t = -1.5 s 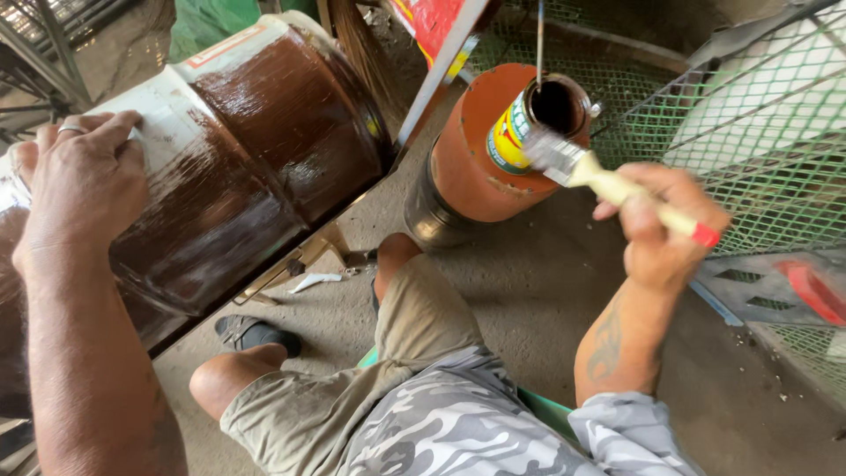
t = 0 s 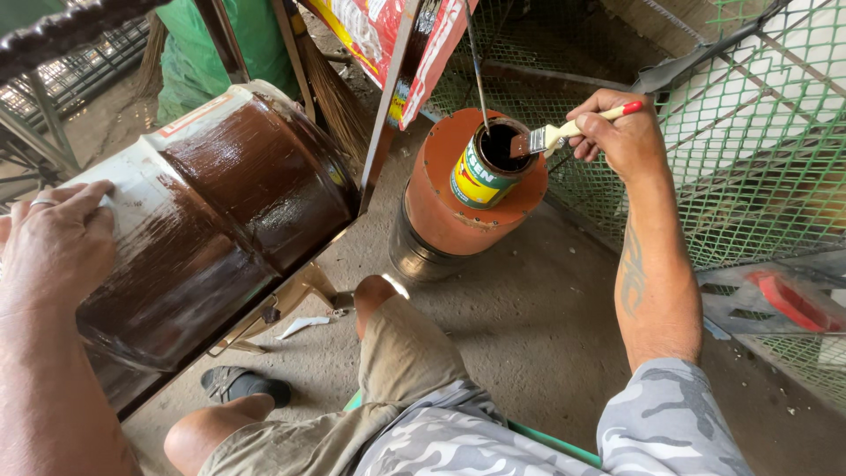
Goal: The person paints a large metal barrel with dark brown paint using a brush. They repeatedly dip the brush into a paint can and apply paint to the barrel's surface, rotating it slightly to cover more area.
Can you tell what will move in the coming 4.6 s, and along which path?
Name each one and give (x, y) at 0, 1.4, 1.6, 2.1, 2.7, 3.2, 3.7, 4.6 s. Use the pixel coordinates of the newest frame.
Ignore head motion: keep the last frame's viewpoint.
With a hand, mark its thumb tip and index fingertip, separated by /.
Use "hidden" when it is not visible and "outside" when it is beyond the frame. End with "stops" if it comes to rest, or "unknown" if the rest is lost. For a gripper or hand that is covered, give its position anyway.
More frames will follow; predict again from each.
paintbrush with cream handle and red tip: (571, 130) (597, 140) (620, 127) (377, 256) (283, 251) (193, 346) (273, 253) (253, 239)
left hand: (106, 211)/(106, 189) (122, 207)/(139, 178) (123, 207)/(146, 188) (117, 193)/(133, 181) (111, 208)/(120, 208) (96, 210)/(110, 193) unknown
right hand: (583, 114)/(572, 117) (636, 150)/(617, 139) (667, 146)/(646, 145) (401, 256)/(385, 240) (286, 255)/(279, 238) (200, 356)/(187, 337) (270, 257)/(265, 240) (250, 239)/(244, 226)

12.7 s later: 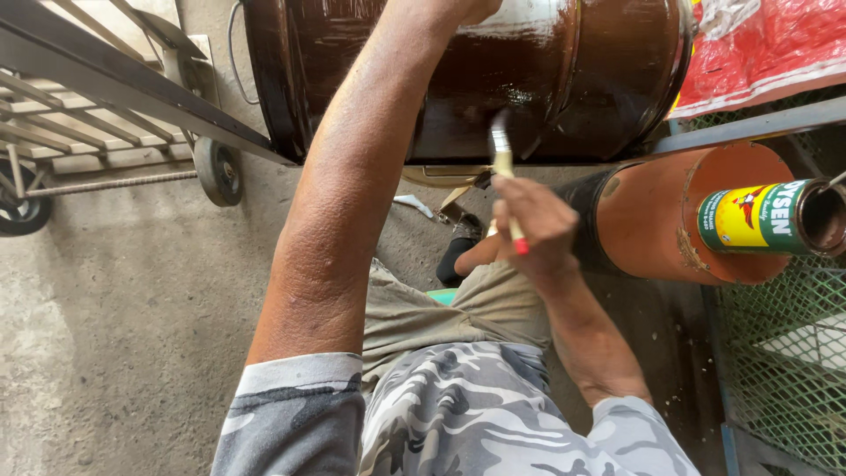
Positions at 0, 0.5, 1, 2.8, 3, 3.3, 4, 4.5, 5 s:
paintbrush with cream handle and red tip: (506, 182) (516, 172) (512, 162) (512, 99) (552, 100) (605, 73) (490, 68) (602, 72) (612, 83)
right hand: (502, 193)/(500, 176) (519, 184)/(514, 165) (509, 176)/(506, 156) (524, 94)/(505, 87) (557, 95)/(541, 88) (600, 67)/(600, 67) (501, 56)/(481, 55) (614, 60)/(590, 59) (608, 71)/(598, 73)

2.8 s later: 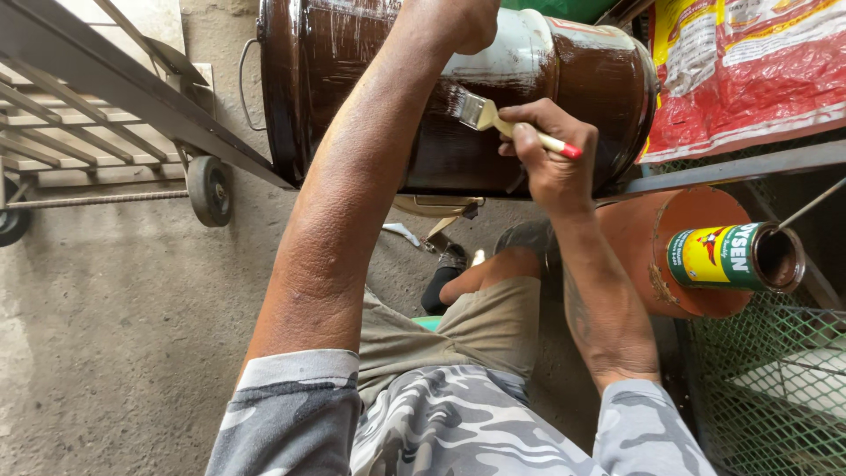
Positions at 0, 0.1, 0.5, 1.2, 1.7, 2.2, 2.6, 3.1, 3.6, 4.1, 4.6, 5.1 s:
paintbrush with cream handle and red tip: (509, 126) (545, 128) (591, 108) (490, 98) (588, 107) (597, 116) (487, 121) (596, 143) (466, 155) (572, 178) (468, 192) (542, 210)
right hand: (520, 122)/(503, 115) (549, 124)/(535, 117) (587, 102)/(587, 102) (501, 88)/(483, 86) (598, 97)/(578, 95) (593, 106)/(584, 107) (493, 119)/(477, 113) (601, 140)/(594, 132) (469, 155)/(460, 148) (576, 177)/(565, 165) (461, 203)/(458, 188) (542, 215)/(536, 198)

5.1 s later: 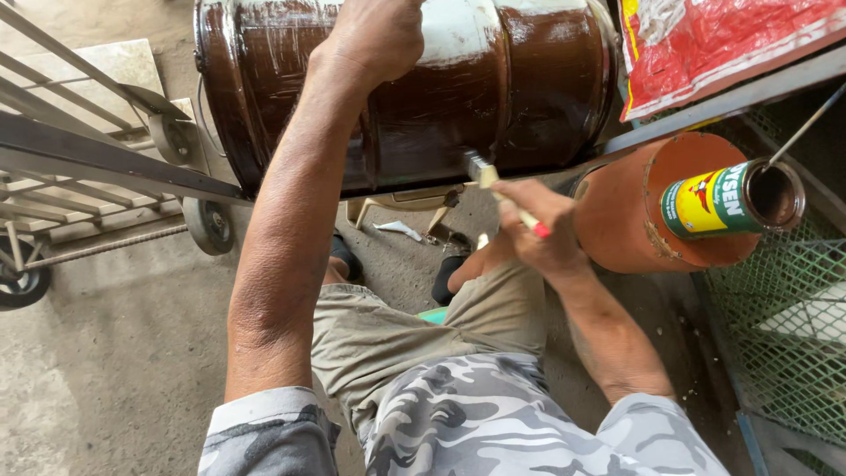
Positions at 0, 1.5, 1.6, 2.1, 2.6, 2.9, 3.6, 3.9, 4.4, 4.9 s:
paintbrush with cream handle and red tip: (505, 196) (430, 119) (425, 103) (530, 79) (437, 117) (510, 122) (426, 158) (518, 161) (392, 229) (503, 227)
left hand: (387, 27)/(418, 3) outside/(398, 5) (376, 95)/(384, 74) (413, 257)/(416, 238) (403, 220)/(403, 209) (404, 213)/(407, 203) (403, 203)/(412, 200) stops
right hand: (506, 200)/(497, 185) (418, 109)/(426, 115) (408, 98)/(398, 99) (533, 67)/(516, 70) (445, 124)/(436, 119) (513, 110)/(500, 107) (440, 162)/(422, 153) (519, 168)/(510, 158) (404, 244)/(394, 226) (498, 235)/(494, 217)

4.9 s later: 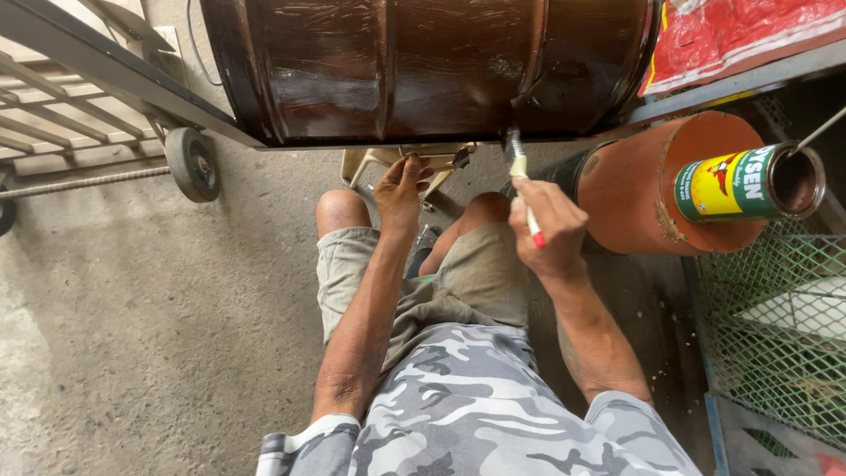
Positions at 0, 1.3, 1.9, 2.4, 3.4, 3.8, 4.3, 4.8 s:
paintbrush with cream handle and red tip: (524, 188) (453, 176) (670, 191) outside (838, 230) outside (800, 225) (837, 264)
green and yellow paint can: (747, 185) (747, 185) (747, 185) (747, 185) (731, 211) stops
left hand: (413, 158)/(422, 155) (413, 161)/(419, 157) (415, 158)/(423, 155) (647, 245)/(649, 200) (711, 255)/(735, 162) stops
right hand: (517, 196)/(515, 176) (445, 195)/(446, 175) (677, 205)/(677, 186) outside outside/(827, 218) outside (796, 217)/(787, 212) outside/(843, 257)

